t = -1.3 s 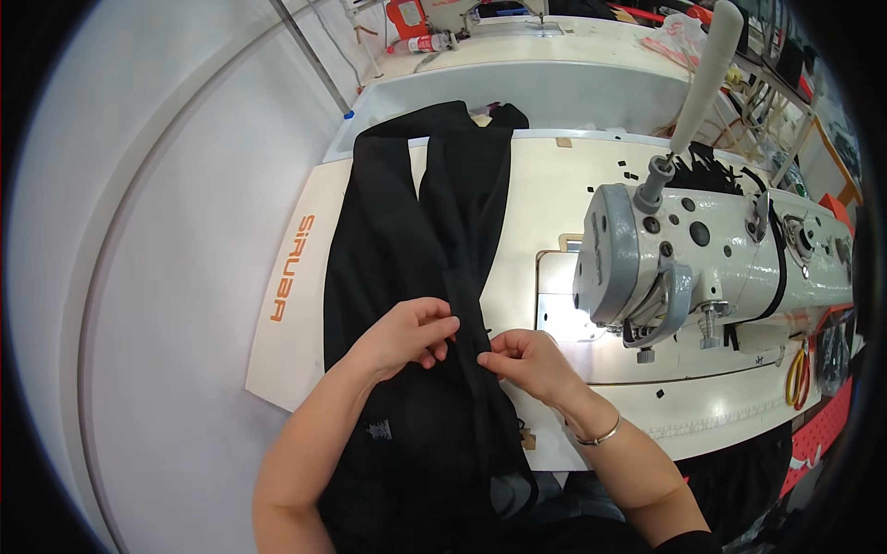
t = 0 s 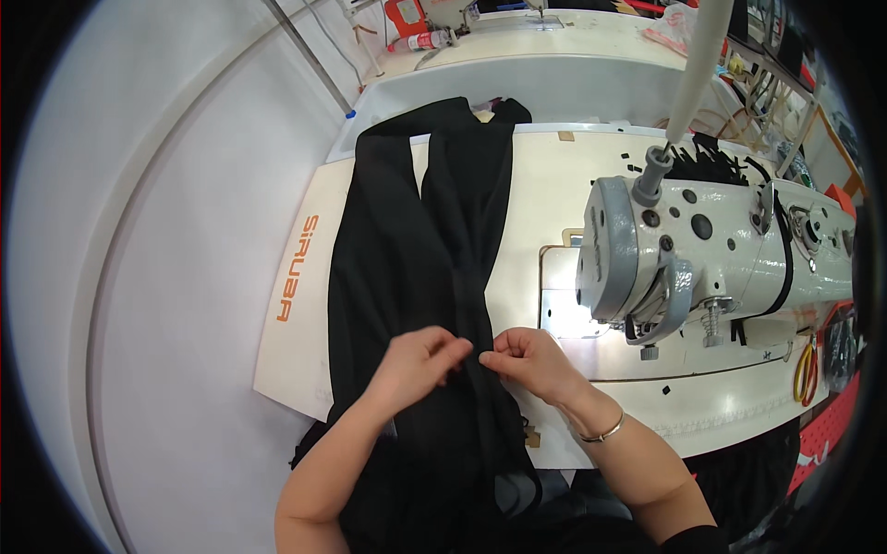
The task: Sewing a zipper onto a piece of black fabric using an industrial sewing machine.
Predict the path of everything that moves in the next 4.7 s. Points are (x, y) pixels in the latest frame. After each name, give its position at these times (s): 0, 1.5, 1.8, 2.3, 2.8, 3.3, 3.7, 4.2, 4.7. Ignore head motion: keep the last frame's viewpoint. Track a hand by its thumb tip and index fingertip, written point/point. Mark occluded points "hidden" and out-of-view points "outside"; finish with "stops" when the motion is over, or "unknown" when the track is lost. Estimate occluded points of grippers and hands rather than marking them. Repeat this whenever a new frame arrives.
black fabric garment: (413, 307) (413, 312) (412, 309) (413, 280) (406, 275) (400, 276) (415, 372) (412, 379) (405, 299)
left hand: (464, 345)/(453, 352) (472, 363)/(457, 368) (471, 361)/(456, 368) (464, 321)/(458, 309) (447, 332)/(449, 326) (447, 319)/(447, 319) (451, 315)/(454, 285) (473, 362)/(467, 356) (462, 349)/(460, 353)

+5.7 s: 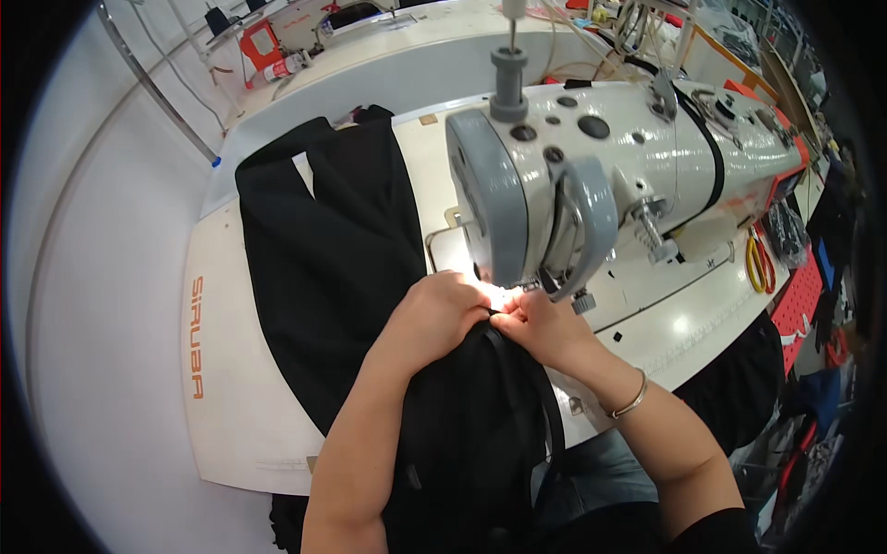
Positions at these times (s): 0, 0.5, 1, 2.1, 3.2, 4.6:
black fabric garment: (374, 291) (377, 285) (378, 266) (371, 268) (359, 270) (365, 300)
black zipper tape: (541, 388) (532, 369) (552, 382) (530, 387) (544, 383) (549, 392)
left hand: (477, 315)/(475, 310) (478, 302)/(470, 295) (487, 307)/(486, 284) (487, 312)/(490, 290) (468, 303)/(492, 270) (477, 356)/(490, 341)
right hand: (492, 323)/(504, 317) (496, 326)/(505, 316) (530, 339)/(498, 320) (518, 340)/(509, 333) stops

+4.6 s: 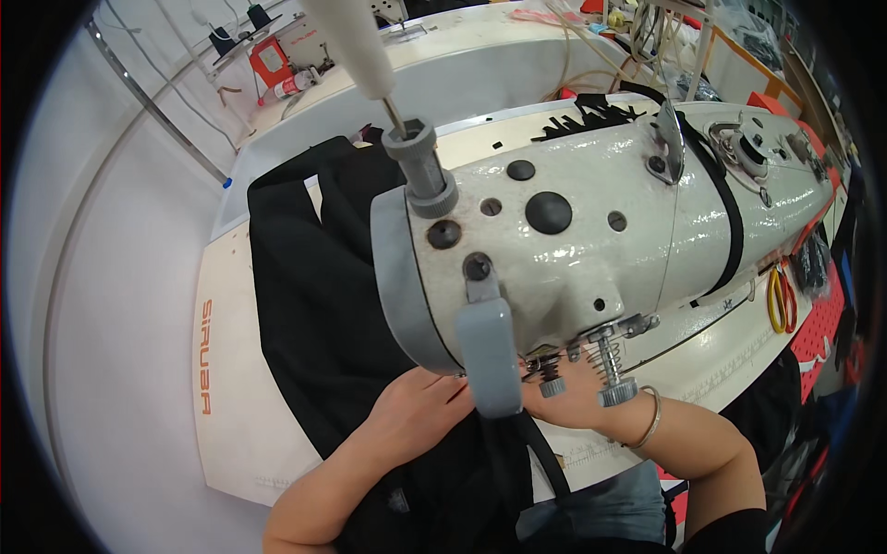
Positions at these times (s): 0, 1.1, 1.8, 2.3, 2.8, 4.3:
black fabric garment: (353, 339) (349, 340) (339, 345) (346, 340) (334, 343) (340, 345)
left hand: (464, 399)/(479, 385) (474, 359)/(475, 325) (463, 382)/(475, 358) (478, 375)/(482, 343) (474, 383)/(478, 359) (479, 380)/(493, 365)
right hand: (503, 393)/(503, 383) (510, 373)/(489, 341) (519, 369)/(498, 343) (513, 373)/(500, 341) (521, 379)/(516, 369) (516, 366)/(505, 358)

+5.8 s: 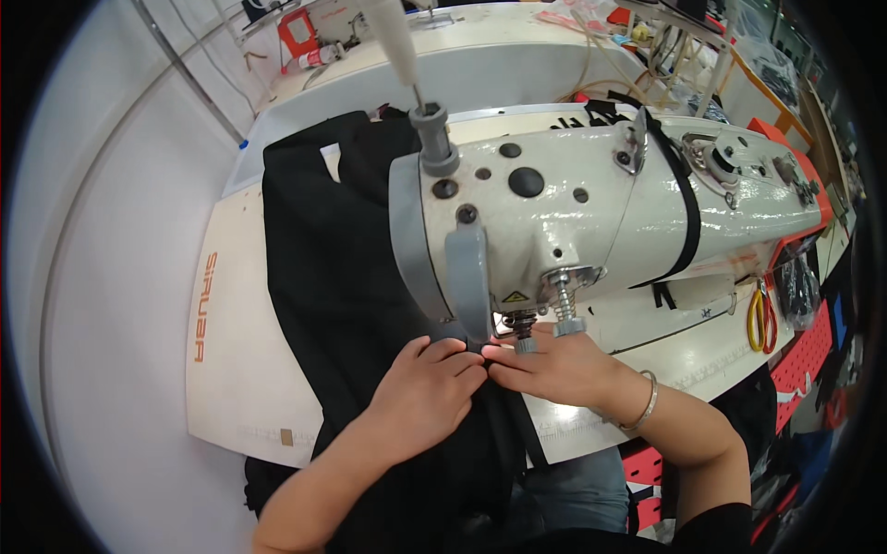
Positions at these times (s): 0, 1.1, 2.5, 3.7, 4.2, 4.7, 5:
black fabric garment: (363, 319) (369, 351) (368, 345) (345, 333) (345, 335) (347, 326) (355, 334)
left hand: (465, 393)/(474, 374) (500, 434)/(490, 413) (489, 414)/(490, 403) (463, 357)/(466, 342) (465, 358)/(465, 344) (453, 339)/(463, 321) (526, 546)/(557, 525)
right hand: (519, 372)/(506, 367) (526, 395)/(515, 393) (518, 376)/(515, 373) (514, 384)/(515, 378) (511, 384)/(514, 379) (504, 368)/(493, 360) (516, 358)/(511, 354)

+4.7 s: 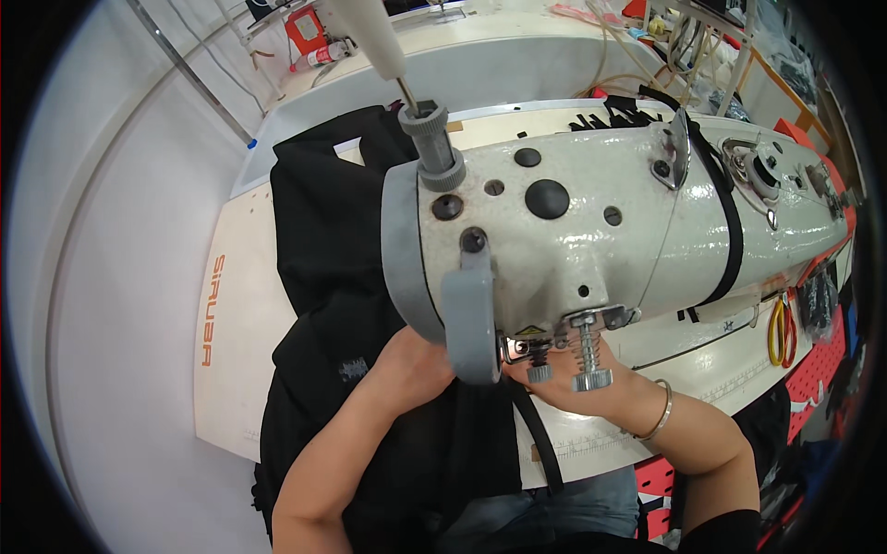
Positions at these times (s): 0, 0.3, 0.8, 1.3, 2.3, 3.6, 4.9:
black fabric garment: (360, 330) (369, 338) (380, 355) (375, 351) (375, 333) (373, 332) (365, 328)
left hand: (470, 346)/(481, 327) outside/(561, 550) outside (506, 437)/(497, 423) (492, 413)/(495, 402) (500, 421)/(508, 409) (469, 377)/(483, 360)
right hand: (522, 376)/(511, 367) (534, 367)/(530, 362) (524, 361)/(530, 356) (528, 381)/(529, 360) (528, 380)/(513, 377) (534, 395)/(533, 390) (533, 399)/(518, 396)

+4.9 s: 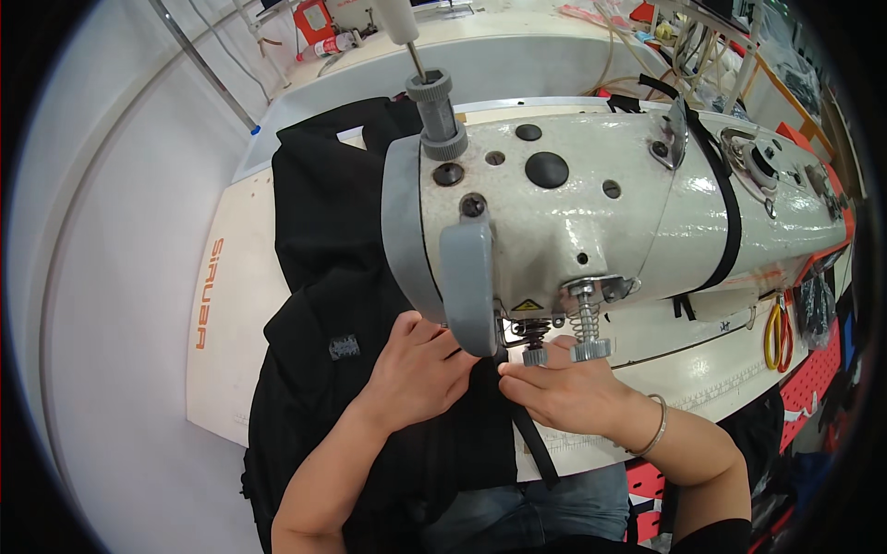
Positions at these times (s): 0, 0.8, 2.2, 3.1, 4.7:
black fabric garment: (358, 316) (359, 305) (363, 302) (365, 296) (355, 345)
black zipper tape: (524, 422) (523, 418) (526, 413) (534, 414) (528, 452)
left hand: (462, 368)/(476, 352) (468, 358)/(470, 344) (463, 357)/(477, 344) (479, 338)/(498, 320) (475, 389)/(485, 369)
right hand: (526, 394)/(510, 389) (526, 379)/(516, 377) (524, 373)/(523, 372) (519, 361)/(519, 361) (521, 422)/(510, 411)

